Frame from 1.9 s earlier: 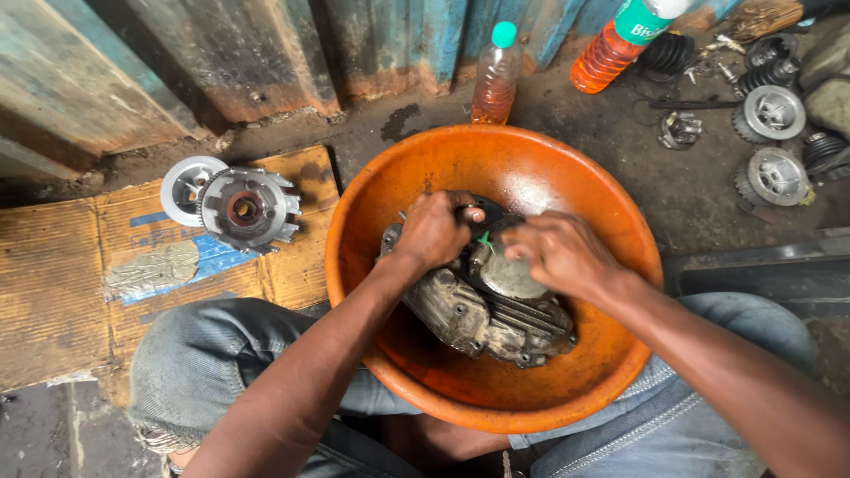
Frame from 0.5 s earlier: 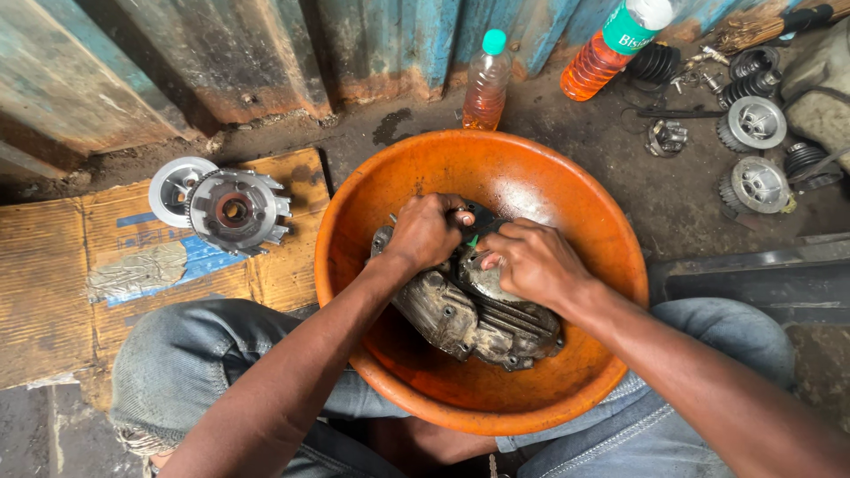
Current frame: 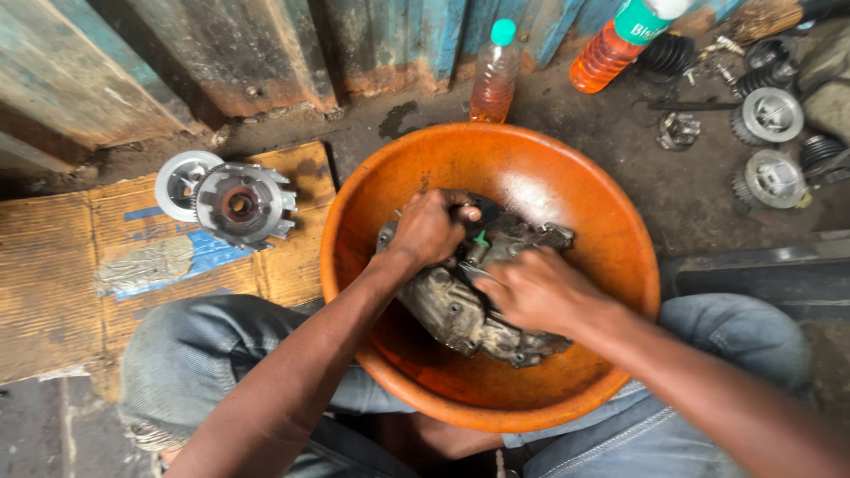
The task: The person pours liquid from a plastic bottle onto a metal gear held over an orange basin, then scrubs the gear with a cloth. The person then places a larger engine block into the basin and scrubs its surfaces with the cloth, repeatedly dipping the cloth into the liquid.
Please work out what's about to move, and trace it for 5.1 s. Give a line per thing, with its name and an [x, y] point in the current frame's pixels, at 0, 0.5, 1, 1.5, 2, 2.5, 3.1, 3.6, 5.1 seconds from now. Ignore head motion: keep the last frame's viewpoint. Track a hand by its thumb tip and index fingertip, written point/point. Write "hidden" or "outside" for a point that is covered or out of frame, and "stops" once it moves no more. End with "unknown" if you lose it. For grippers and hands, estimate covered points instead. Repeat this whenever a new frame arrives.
small flat metal scraper: [473, 271] [518, 299] [516, 301] [476, 283] [493, 293] [554, 259] hidden hidden hidden
left hand: [465, 217]/[471, 204] [469, 217]/[472, 207] [470, 216]/[472, 210] [468, 219]/[471, 210] [472, 217]/[470, 212] [463, 224]/[463, 217] [466, 235]/[452, 224] [466, 236]/[451, 228] [467, 237]/[447, 235]
right hand: [484, 286]/[501, 290] [522, 306]/[531, 299] [517, 305]/[523, 298] [487, 294]/[496, 293] [505, 300]/[504, 293] [569, 264]/[563, 251] [516, 302]/[493, 285] [537, 302]/[525, 288] [578, 288]/[544, 281]

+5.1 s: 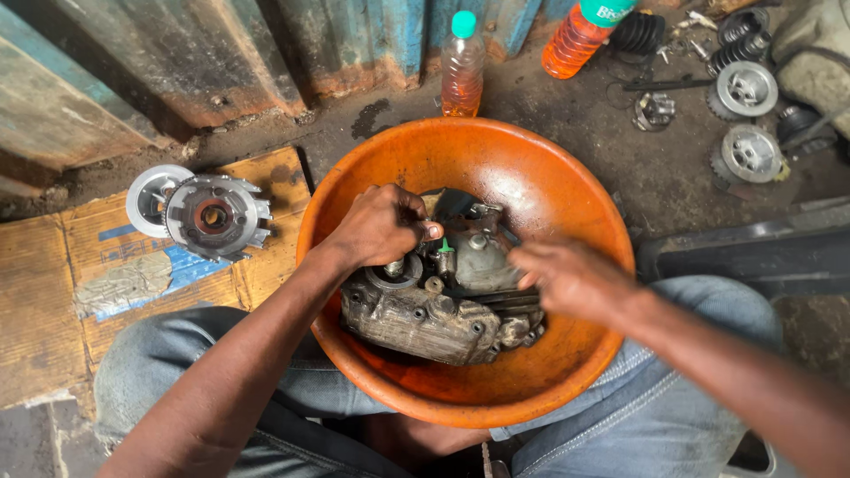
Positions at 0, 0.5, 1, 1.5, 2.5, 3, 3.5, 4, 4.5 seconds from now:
small flat metal scraper: hidden hidden hidden hidden hidden [440, 197] [510, 219] [515, 243] [519, 219]
right hand: [558, 278]/[522, 272] [547, 285]/[512, 276] [539, 286]/[522, 274] [558, 280]/[535, 264] [515, 229]/[511, 212] [456, 194]/[441, 183] [487, 225]/[512, 204] [495, 242]/[510, 219] [496, 218]/[521, 207]

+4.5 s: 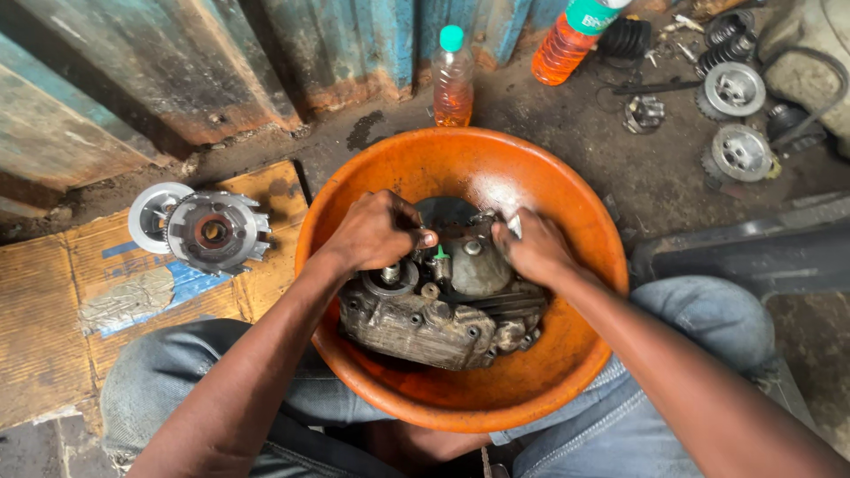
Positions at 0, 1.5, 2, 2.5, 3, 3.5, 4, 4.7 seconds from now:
small flat metal scraper: [514, 227] hidden hidden [392, 189] [397, 195] [392, 210] stops
right hand: [491, 227]/[516, 215] [502, 286]/[500, 270] [492, 221]/[490, 216] [418, 213]/[443, 200] [416, 219]/[436, 205] [426, 208]/[446, 208] [416, 214]/[426, 211] [527, 236]/[519, 212]

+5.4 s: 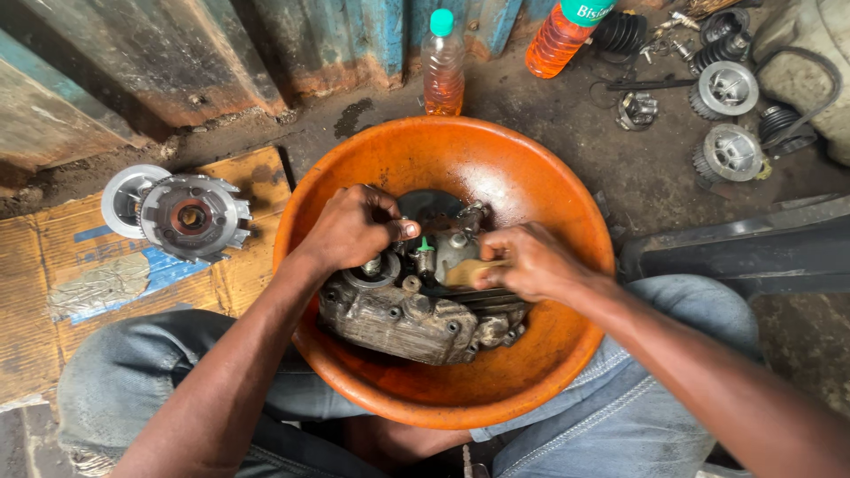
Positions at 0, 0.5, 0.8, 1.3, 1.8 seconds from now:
yellowish scrubbing cloth: [473, 272] [500, 273] [497, 269] [496, 264] [506, 264]
left hand: [414, 232]/[394, 236] [416, 234]/[394, 233] [416, 233]/[398, 229] [475, 285]/[467, 254] [490, 286]/[483, 254]
right hand: [479, 284]/[497, 277] [487, 280]/[495, 267] [496, 285]/[504, 267] [490, 282]/[485, 264] [503, 276]/[504, 261]

